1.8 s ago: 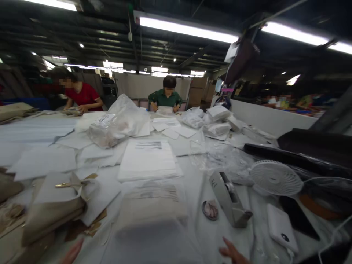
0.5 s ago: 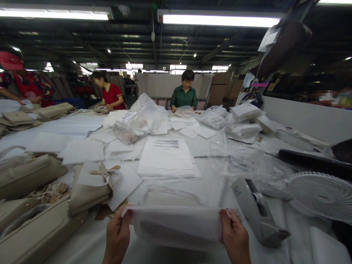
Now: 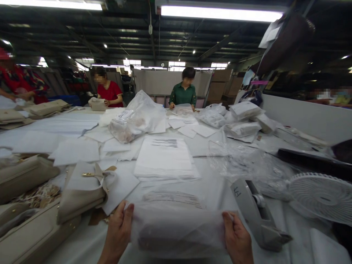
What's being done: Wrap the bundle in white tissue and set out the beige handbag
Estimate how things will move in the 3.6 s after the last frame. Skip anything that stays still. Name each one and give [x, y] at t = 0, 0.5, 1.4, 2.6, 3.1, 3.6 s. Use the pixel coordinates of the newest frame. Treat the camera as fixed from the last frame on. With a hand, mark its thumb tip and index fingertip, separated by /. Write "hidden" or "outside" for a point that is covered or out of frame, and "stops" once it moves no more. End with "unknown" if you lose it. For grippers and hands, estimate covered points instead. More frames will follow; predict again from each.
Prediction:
bundle wrapped in white tissue and a translucent bag: [175, 224] [172, 222] [168, 222] hidden hidden [171, 224]
left hand: [133, 205]/[130, 216] [138, 212]/[137, 217] [138, 221]/[132, 234] unknown
right hand: [224, 213]/[221, 214] [206, 219]/[206, 232] [197, 240]/[189, 223] [290, 227]/[284, 233] [305, 254]/[299, 256] [279, 253]/[278, 261]

